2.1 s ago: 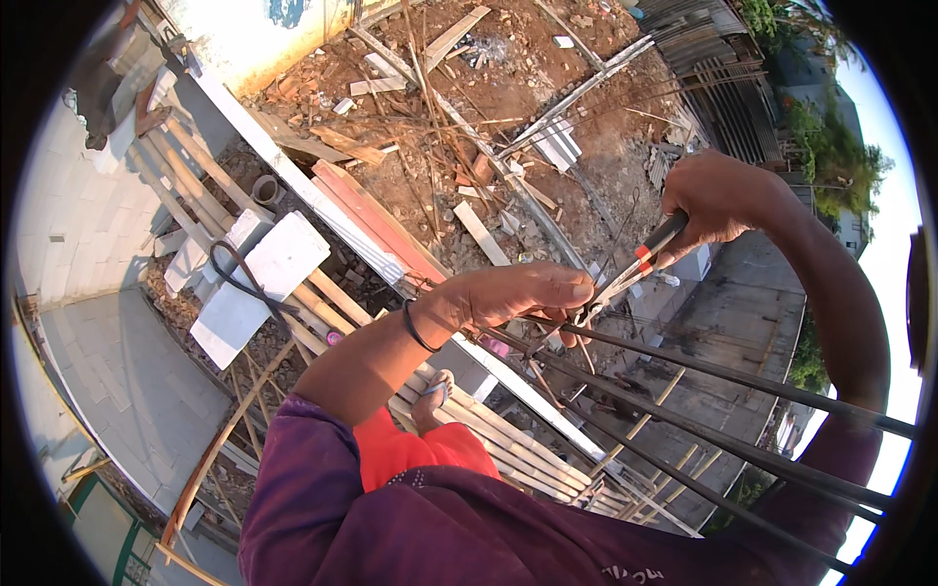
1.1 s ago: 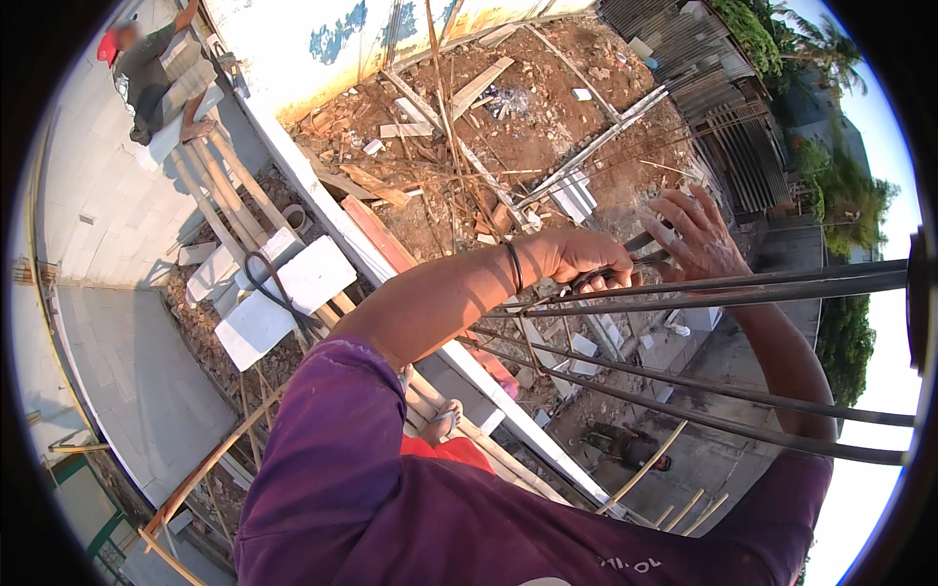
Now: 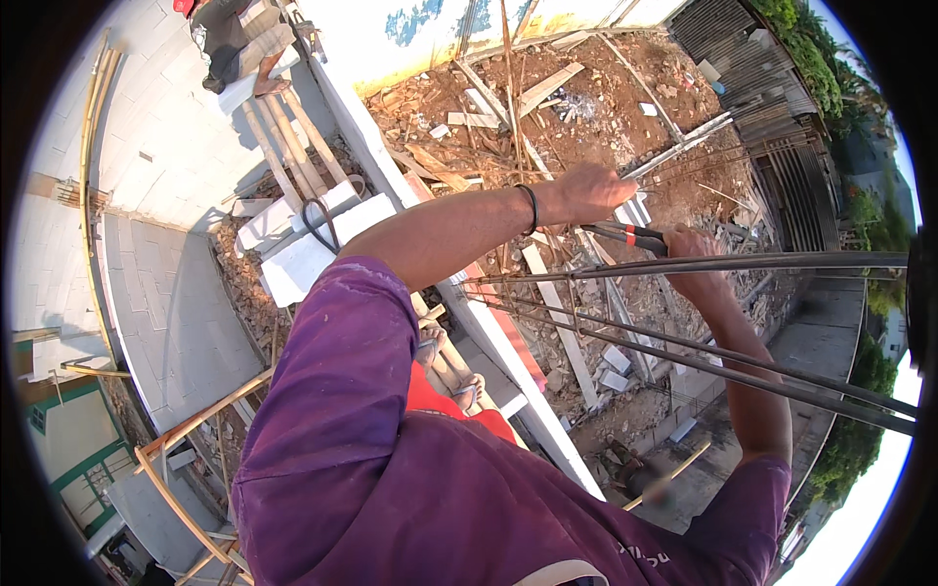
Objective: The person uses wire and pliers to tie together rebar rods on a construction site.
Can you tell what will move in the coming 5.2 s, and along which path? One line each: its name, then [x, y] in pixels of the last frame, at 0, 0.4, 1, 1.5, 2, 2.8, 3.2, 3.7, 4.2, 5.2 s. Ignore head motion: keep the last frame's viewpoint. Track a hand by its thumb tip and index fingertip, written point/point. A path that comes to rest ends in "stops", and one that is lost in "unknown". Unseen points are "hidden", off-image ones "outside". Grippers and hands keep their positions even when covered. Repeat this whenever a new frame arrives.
pliers with orange and black handles: [627, 234] [642, 324] [507, 438] [516, 414] [470, 333] [409, 302] [404, 302] hidden hidden hidden
short piece of thin tie wire: hidden hidden hidden hidden hidden hidden [381, 311] [407, 290] [453, 318] [542, 276]
left hand: [623, 194]/[620, 185] [463, 266]/[456, 270] [473, 438]/[463, 437] [454, 415]/[449, 424] [395, 297]/[402, 302] [363, 290]/[372, 288] [365, 296]/[374, 291] [402, 288]/[411, 282] [430, 303]/[441, 300] [516, 329]/[515, 319]
right hand: [664, 249]/[674, 248] [640, 341]/[646, 340] [518, 462]/[529, 453] [517, 440]/[526, 443] [472, 345]/[485, 343] [420, 314]/[421, 299] [417, 309]/[414, 297] [416, 290]/[405, 288] [472, 313]/[458, 306] [551, 287]/[548, 280]

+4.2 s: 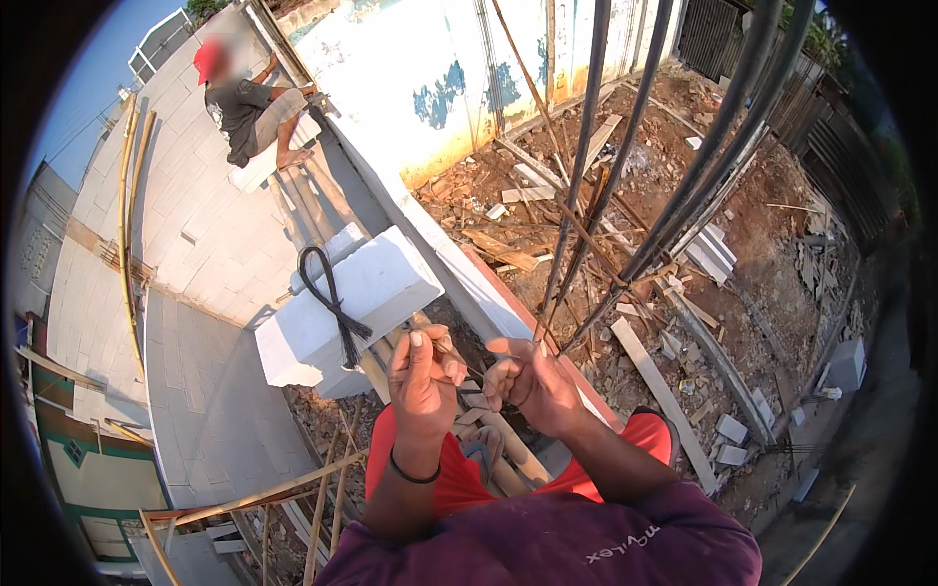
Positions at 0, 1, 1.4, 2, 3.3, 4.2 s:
short piece of thin tie wire: [476, 372] [658, 192] [601, 200] [638, 197] [609, 221] [659, 273]
left hand: [413, 336]/[439, 330] [631, 365]/[624, 337] [517, 166]/[546, 178] [589, 312]/[552, 253] [624, 319]/[610, 273] [652, 312]/[642, 288]
right hand: [521, 356]/[490, 350] [686, 222]/[673, 207] [633, 207]/[641, 231] [658, 186]/[649, 212] [648, 222]/[620, 234] [684, 255]/[681, 246]

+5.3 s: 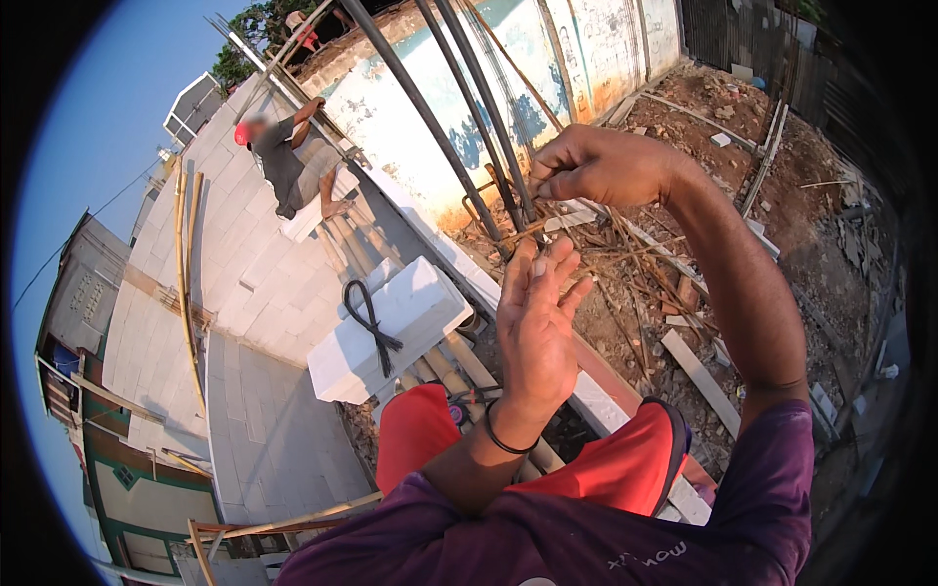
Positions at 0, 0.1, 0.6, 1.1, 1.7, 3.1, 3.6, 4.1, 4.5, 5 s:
pliers with orange and black handles: [475, 396] [475, 396] [475, 396] [475, 396] [475, 396] [475, 396] [475, 396] [475, 396] [490, 387] [435, 343]
short piece of thin tie wire: [535, 220] [531, 220] [535, 213] [545, 231] [525, 239] [515, 214] hidden hidden hidden hidden
left hand: [539, 270]/[531, 240] [536, 269]/[529, 240] [548, 261]/[536, 232] [549, 245]/[559, 232] [511, 230]/[564, 224] [431, 280]/[454, 281] [392, 358]/[397, 365] [470, 400]/[470, 392] [485, 396]/[483, 388] [421, 361]/[421, 350]
right hand: [544, 193]/[559, 200] [545, 195]/[558, 201] [546, 187]/[544, 196] [589, 254]/[580, 229] [567, 257]/[572, 227] [583, 207]/[599, 228] [632, 209]/[622, 223] [677, 284]/[668, 294] [640, 319]/[647, 317] [492, 393]/[495, 352]

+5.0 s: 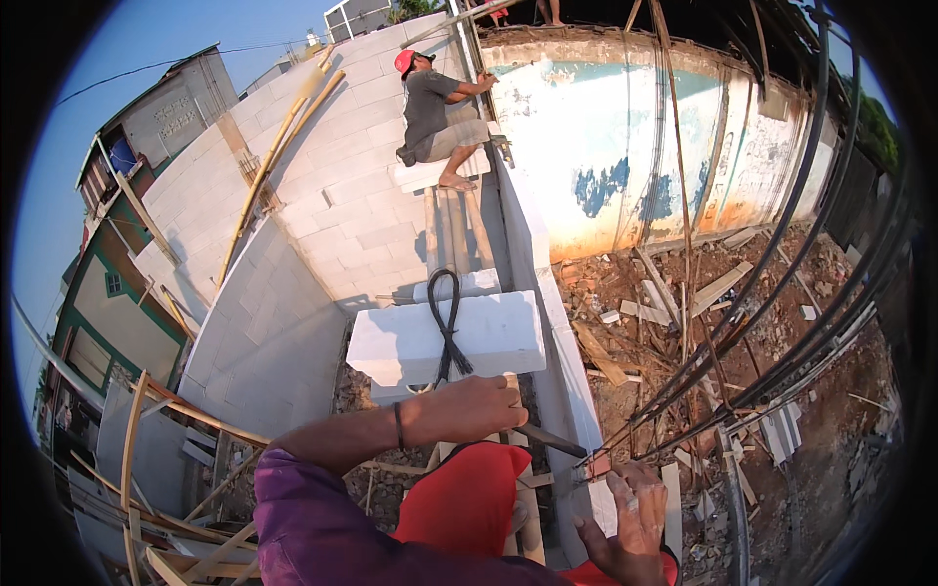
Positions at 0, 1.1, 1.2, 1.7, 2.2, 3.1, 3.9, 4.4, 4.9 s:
pliers with orange and black handles: [525, 428] [763, 448] [762, 444] [737, 441] [739, 449] [776, 462] [777, 464] [779, 464] [776, 453]
short piece of thin tie wire: hidden [777, 441] [777, 441] [777, 441] [777, 441] [778, 448] [771, 429] [775, 424] [761, 417]
left hand: [496, 434]/[502, 424] [717, 426]/[722, 410] [718, 447]/[713, 409] [716, 410]/[713, 372] [717, 408]/[704, 372] [715, 418]/[708, 381] [788, 412]/[798, 381] [766, 415]/[772, 400] [736, 419]/[763, 414]
right hand: [575, 517]/[603, 484] [766, 501]/[789, 468] [761, 496]/[785, 460] [723, 492]/[758, 459] [721, 500]/[760, 469] [787, 503]/[800, 501] [777, 505]/[802, 471] [775, 493]/[763, 491] [778, 486]/[777, 471]

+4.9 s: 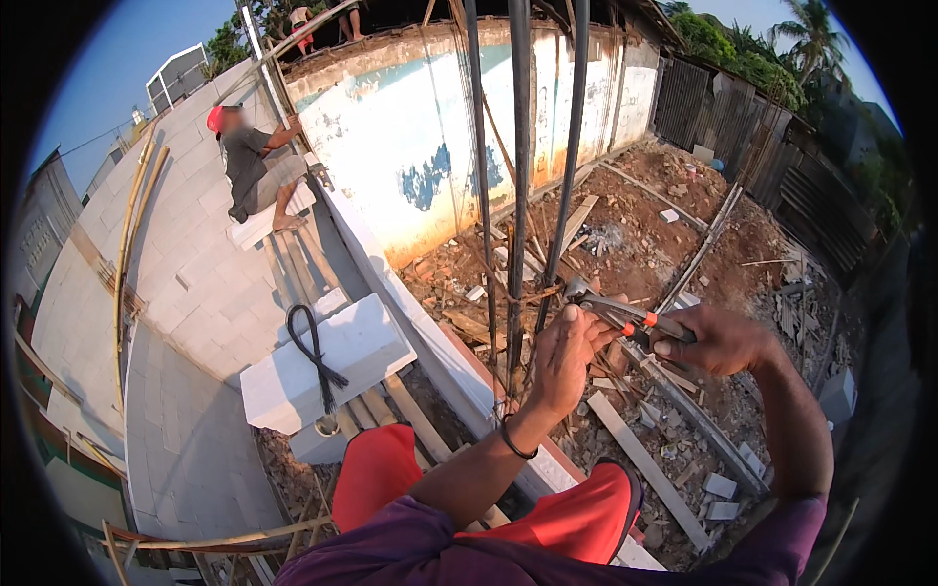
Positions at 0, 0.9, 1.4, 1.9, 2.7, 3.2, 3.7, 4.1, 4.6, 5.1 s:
pliers with orange and black handles: [638, 322] [636, 324] [629, 297] [588, 270] [660, 314] [629, 348] [633, 316] [632, 333] [640, 336] [627, 356]
short piece of thin tie wire: [561, 286] [567, 282] [562, 278] [567, 282] [577, 291] [567, 299] [570, 291] [574, 290] [583, 283] [567, 287]
left hand: [571, 306]/[608, 294] [608, 275]/[624, 292] [537, 270]/[476, 212] [532, 289]/[485, 218] [555, 327]/[491, 251] [607, 295]/[630, 316] [625, 285]/[637, 271] [625, 310]/[643, 292] [633, 282]/[642, 313] [638, 344]/[637, 351]
right hand: [660, 351]/[658, 341] [639, 377]/[658, 322] [657, 321]/[658, 299] [584, 282]/[580, 269] [690, 333]/[706, 315] [644, 381]/[648, 373] [667, 347]/[670, 315] [644, 368]/[651, 361] [650, 374]/[674, 336] [632, 390]/[646, 382]

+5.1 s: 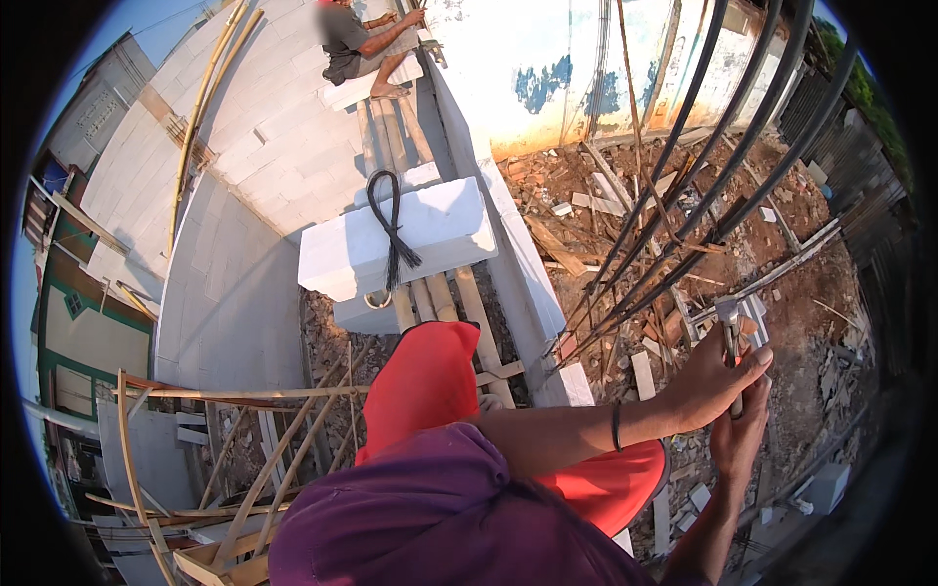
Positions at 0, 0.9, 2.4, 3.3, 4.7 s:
pliers with orange and black handles: [737, 349] [503, 369] hidden hidden hidden
left hand: [763, 346]/[750, 349] [407, 283]/[407, 288] [612, 172]/[613, 140] [688, 140]/[692, 90] [719, 123]/[719, 138]
right hand: [723, 385]/[737, 383] [513, 396]/[521, 389] [513, 403]/[513, 383] outside outside

